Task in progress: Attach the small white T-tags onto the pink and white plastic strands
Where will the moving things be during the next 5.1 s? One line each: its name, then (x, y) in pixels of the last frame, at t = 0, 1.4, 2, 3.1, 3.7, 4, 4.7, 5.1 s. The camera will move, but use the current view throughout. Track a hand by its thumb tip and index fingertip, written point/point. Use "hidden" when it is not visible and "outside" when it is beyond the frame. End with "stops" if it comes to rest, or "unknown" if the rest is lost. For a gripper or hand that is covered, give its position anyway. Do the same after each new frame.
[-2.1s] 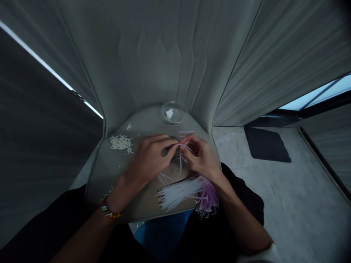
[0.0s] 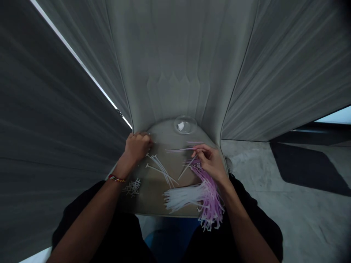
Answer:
pink strand with white tail: (193, 150) (195, 150) (198, 149) (197, 144) (198, 145) (199, 145) (194, 148) (189, 150)
small white T-tag: hidden (167, 142) (166, 137) hidden hidden hidden (174, 135) (168, 140)
left hand: (152, 143)/(151, 144) (167, 141)/(167, 140) (167, 137)/(165, 137) (179, 121)/(181, 121) (179, 121)/(179, 123) (179, 121)/(180, 123) (174, 134)/(172, 134) (169, 141)/(168, 139)

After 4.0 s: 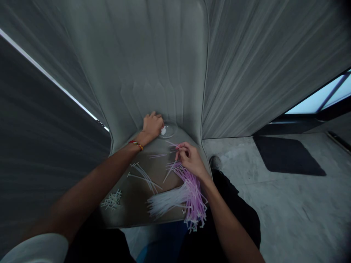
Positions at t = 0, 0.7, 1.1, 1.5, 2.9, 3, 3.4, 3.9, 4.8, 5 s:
pink strand with white tail: (178, 148) (173, 151) (167, 154) (165, 153) (166, 155) (166, 154) (165, 155) (164, 156) stops
small white T-tag: hidden (153, 141) (146, 147) (147, 146) (156, 152) (156, 151) (156, 153) (159, 154) stops
left hand: (161, 126)/(162, 128) (153, 140)/(152, 140) (147, 148)/(146, 146) (146, 148)/(146, 147) (156, 153)/(155, 151) (156, 153)/(155, 151) (157, 154)/(158, 152) (159, 156)/(160, 153) stops
right hand: (179, 149)/(176, 150) (175, 153)/(170, 153) (170, 154)/(165, 153) (169, 154)/(162, 152) (163, 155)/(161, 152) (163, 155)/(162, 152) (163, 156)/(163, 156) (162, 156)/(163, 157) stops

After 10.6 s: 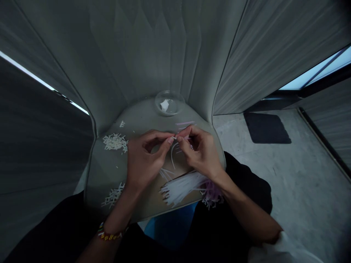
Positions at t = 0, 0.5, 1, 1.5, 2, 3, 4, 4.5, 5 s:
pink strand with white tail: (178, 139) (176, 138) (176, 139) (175, 139) (174, 138) (176, 139) (173, 158) stops
small white T-tag: (175, 138) (173, 138) (174, 138) (173, 137) (172, 136) (174, 137) (170, 158) stops
left hand: (174, 139)/(175, 136) (174, 138)/(174, 135) (175, 139)/(175, 136) (173, 138)/(174, 136) (171, 139)/(172, 137) (172, 140)/(174, 137) (174, 161)/(173, 151) (173, 163)/(174, 151) (172, 163)/(174, 156)
right hand: (178, 138)/(177, 141) (176, 139)/(176, 141) (177, 139)/(177, 142) (175, 139)/(176, 142) (173, 138)/(175, 144) (174, 140)/(177, 145) (174, 158)/(174, 161) (175, 159)/(175, 163) (174, 160)/(176, 164)

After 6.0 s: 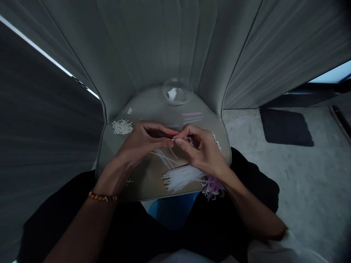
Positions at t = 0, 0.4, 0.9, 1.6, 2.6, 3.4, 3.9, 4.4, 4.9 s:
pink strand with white tail: (175, 140) (177, 138) (180, 137) (179, 135) (180, 138) (180, 137) (179, 138) (180, 139) (181, 135)
small white T-tag: (173, 140) (173, 137) (177, 138) (181, 135) (181, 138) (180, 137) (180, 138) (181, 139) (182, 135)
left hand: (178, 143)/(176, 134) (175, 131)/(179, 125) (180, 137)/(182, 122) (176, 136)/(181, 124) (177, 138)/(182, 139) (176, 139)/(181, 140) (176, 140)/(180, 141) (177, 141)/(177, 148) (177, 138)/(184, 137)
right hand: (175, 140)/(176, 144) (176, 136)/(175, 135) (177, 137)/(175, 135) (182, 139)/(186, 149) (184, 142)/(187, 152) (181, 140)/(185, 152) (181, 141)/(185, 152) (181, 141)/(184, 152) (184, 139)/(187, 150)

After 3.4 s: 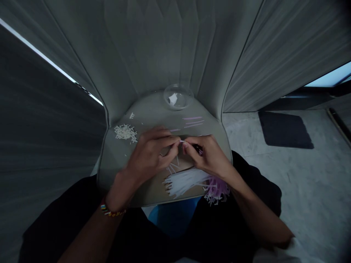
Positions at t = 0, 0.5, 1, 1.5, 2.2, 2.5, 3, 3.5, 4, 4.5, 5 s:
pink strand with white tail: (182, 142) (181, 142) (182, 143) (183, 140) (182, 142) (182, 141) (173, 134) (175, 128) (172, 131) (176, 130) (181, 131)
left hand: (178, 143)/(183, 144) (178, 145)/(182, 146) (179, 146)/(178, 152) (179, 142)/(186, 142) (178, 145)/(181, 148) (179, 144)/(181, 148) (169, 141)/(173, 133) (155, 129)/(160, 128) (169, 131)/(173, 117) (115, 112)/(115, 116) (133, 134)/(133, 133)
right hand: (183, 145)/(187, 156) (183, 145)/(187, 156) (182, 146)/(186, 156) (186, 144)/(189, 154) (184, 145)/(188, 156) (183, 145)/(188, 155) (189, 140)/(188, 150) (200, 132)/(199, 140) (177, 134)/(166, 123) (176, 125)/(170, 129) (187, 129)/(179, 131)

